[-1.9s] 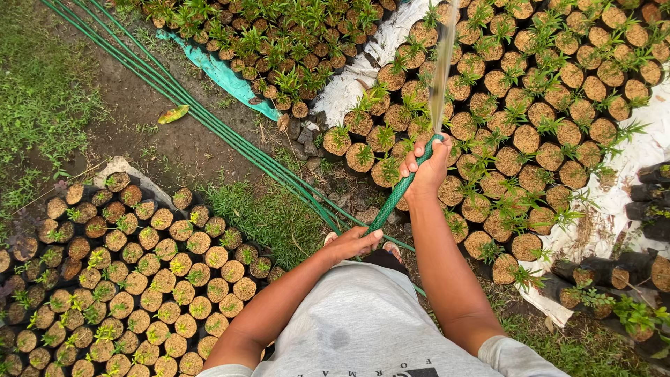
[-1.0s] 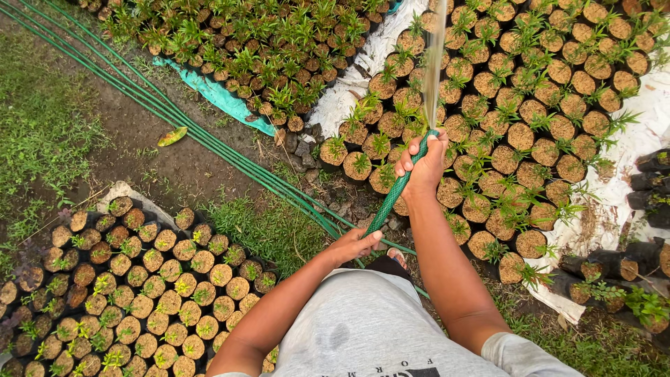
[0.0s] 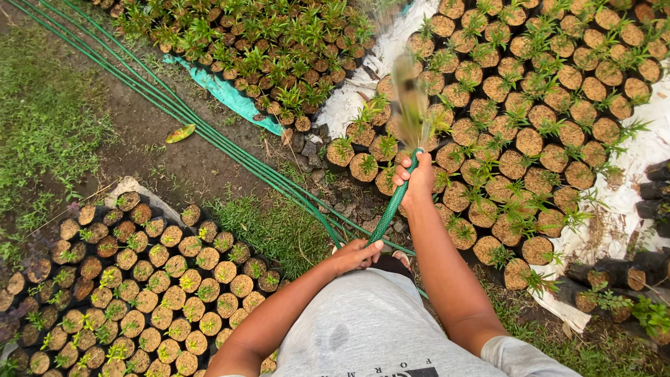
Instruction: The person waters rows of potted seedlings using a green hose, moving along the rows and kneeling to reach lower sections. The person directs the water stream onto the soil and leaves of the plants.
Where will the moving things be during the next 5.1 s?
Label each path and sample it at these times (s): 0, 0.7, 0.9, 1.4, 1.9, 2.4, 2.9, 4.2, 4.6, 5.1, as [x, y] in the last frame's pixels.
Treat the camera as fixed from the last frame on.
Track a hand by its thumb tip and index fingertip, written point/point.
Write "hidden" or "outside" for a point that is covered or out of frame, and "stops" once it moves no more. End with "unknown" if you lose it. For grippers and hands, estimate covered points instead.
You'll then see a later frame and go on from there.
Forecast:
green garden hose: [397, 198] [385, 189] [391, 191] [404, 191] [410, 187] [417, 184] [425, 184] [382, 176] [374, 175] [368, 175]
left hand: [380, 241]/[372, 262] [374, 230]/[372, 253] [379, 229]/[376, 252] [392, 229]/[387, 254] [398, 226]/[393, 250] [403, 225]/[398, 248] [407, 226]/[401, 248] [357, 217]/[353, 241] stops
right hand: [420, 151]/[418, 155] [403, 137]/[399, 144] [412, 141]/[405, 150] [427, 146]/[419, 152] [433, 144]/[430, 149] [444, 140]/[438, 145] [458, 140]/[454, 137] [421, 135]/[419, 133] [413, 127]/[411, 125] [404, 124]/[402, 120]

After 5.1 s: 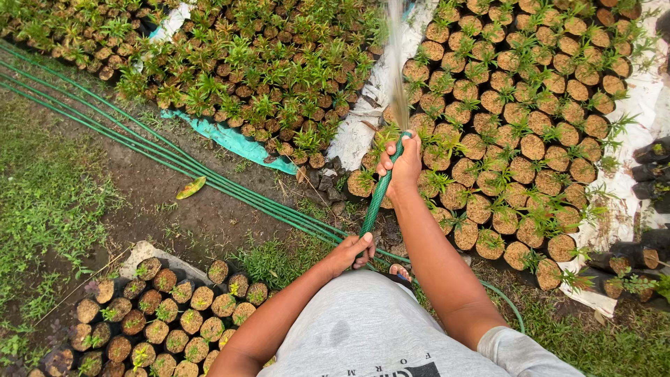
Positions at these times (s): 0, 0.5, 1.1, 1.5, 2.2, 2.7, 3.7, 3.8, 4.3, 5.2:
green garden hose: [379, 192] [370, 195] [368, 214] [373, 227] [374, 231] [365, 236] [358, 238] [360, 236] [368, 222] [387, 208]
left hand: [369, 234]/[368, 257] [370, 240]/[374, 263] [327, 176]/[332, 170] [334, 97]/[322, 88] [316, 175]/[309, 168] [348, 238]/[352, 235] [363, 251]/[369, 250] [363, 259]/[371, 254] [369, 276]/[380, 271] [378, 264]/[378, 260]
right hand: [407, 138]/[405, 134] [377, 141]/[373, 147] [367, 165]/[365, 165] [371, 180]/[367, 177] [365, 182]/[362, 181] [354, 186]/[351, 184] [345, 188]/[343, 186] [344, 187]/[343, 185] [373, 167]/[371, 166] [409, 152]/[409, 149]

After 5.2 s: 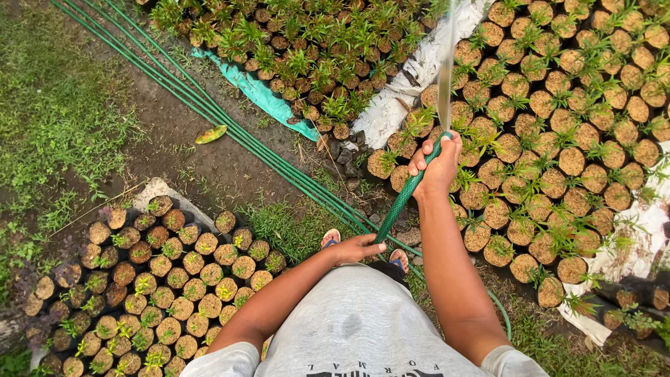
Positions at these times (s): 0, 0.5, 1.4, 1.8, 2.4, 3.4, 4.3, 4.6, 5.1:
green garden hose: [406, 193] [414, 190] [418, 189] [418, 190] [411, 188] [395, 174] [357, 175] [332, 175] [318, 178]
left hand: [384, 247]/[383, 243] [380, 239]/[378, 255] [372, 229]/[357, 251] [371, 229]/[354, 251] [371, 231]/[353, 255] [368, 228]/[350, 250] [352, 232]/[342, 257] [338, 225]/[345, 243] [328, 226]/[337, 243]
right hand: [445, 139]/[445, 136] [462, 136]/[462, 132] [480, 141]/[480, 137] [478, 145]/[476, 143] [459, 137]/[456, 138] [420, 110]/[418, 110] [355, 109]/[354, 107] [322, 111]/[320, 109] [303, 115]/[301, 114]

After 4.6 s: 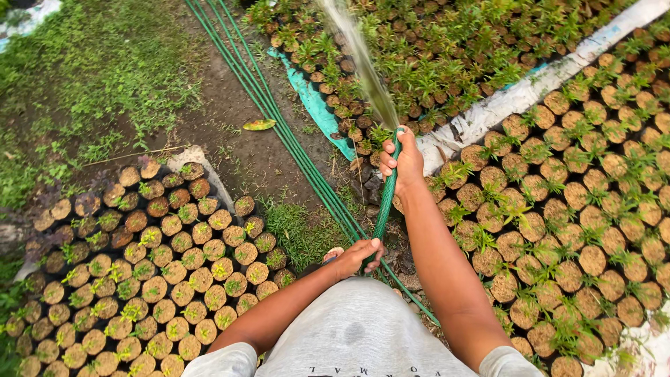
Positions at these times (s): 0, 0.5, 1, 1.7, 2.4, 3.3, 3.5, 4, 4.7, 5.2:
green garden hose: [388, 192] [373, 190] [383, 192] [397, 194] [413, 194] [409, 194] [409, 194] [406, 197] [400, 200] [399, 198]
right hand: [401, 132]/[399, 130] [381, 131]/[378, 130] [402, 136]/[402, 135] [435, 141]/[435, 137] [459, 142]/[460, 138] [440, 144]/[438, 143] [439, 144]/[437, 143] [434, 146]/[433, 143] [418, 147]/[416, 144] [416, 148]/[416, 144]

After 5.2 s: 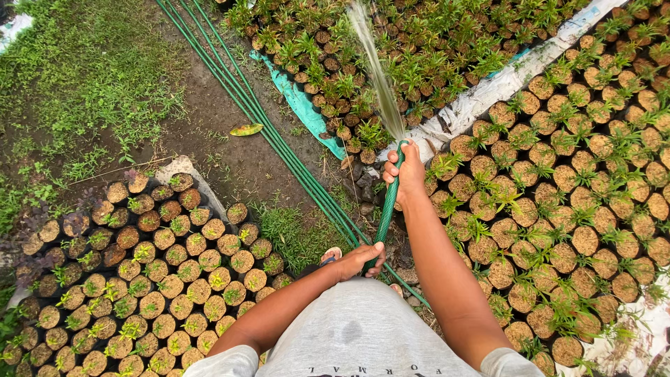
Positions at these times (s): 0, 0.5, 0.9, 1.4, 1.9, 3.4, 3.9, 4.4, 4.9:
green garden hose: [390, 197] [389, 199] [387, 198] [378, 200] [379, 200] [402, 213] [412, 219] [417, 221] [418, 221]
left hand: [380, 242]/[374, 265] [379, 241]/[373, 266] [378, 242]/[373, 267] [377, 243]/[372, 268] [377, 242]/[373, 267] [384, 243]/[373, 267] [391, 247]/[376, 269] stops
right hand: [404, 146]/[403, 142] [403, 147]/[402, 144] [398, 146]/[396, 143] [381, 147]/[381, 147] [385, 147]/[383, 146] [435, 181]/[426, 184] [446, 193]/[439, 195] [453, 196]/[449, 193] [454, 199]/[450, 197]

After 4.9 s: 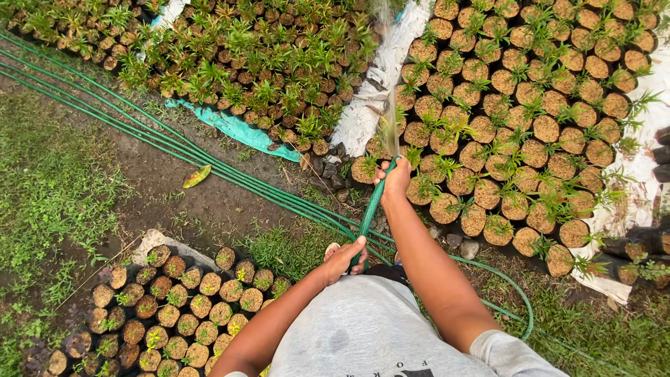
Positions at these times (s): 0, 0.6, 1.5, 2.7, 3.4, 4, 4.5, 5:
green garden hose: [376, 197] [373, 197] [369, 198] [367, 200] [365, 197] [361, 199] [354, 200] [350, 201]
right hand: [400, 158]/[397, 158] [396, 156]/[392, 153] [389, 155]/[385, 153] [383, 154]/[379, 152] [376, 150]/[372, 155] [366, 150]/[364, 155] [355, 151]/[350, 149] [348, 153]/[344, 151]

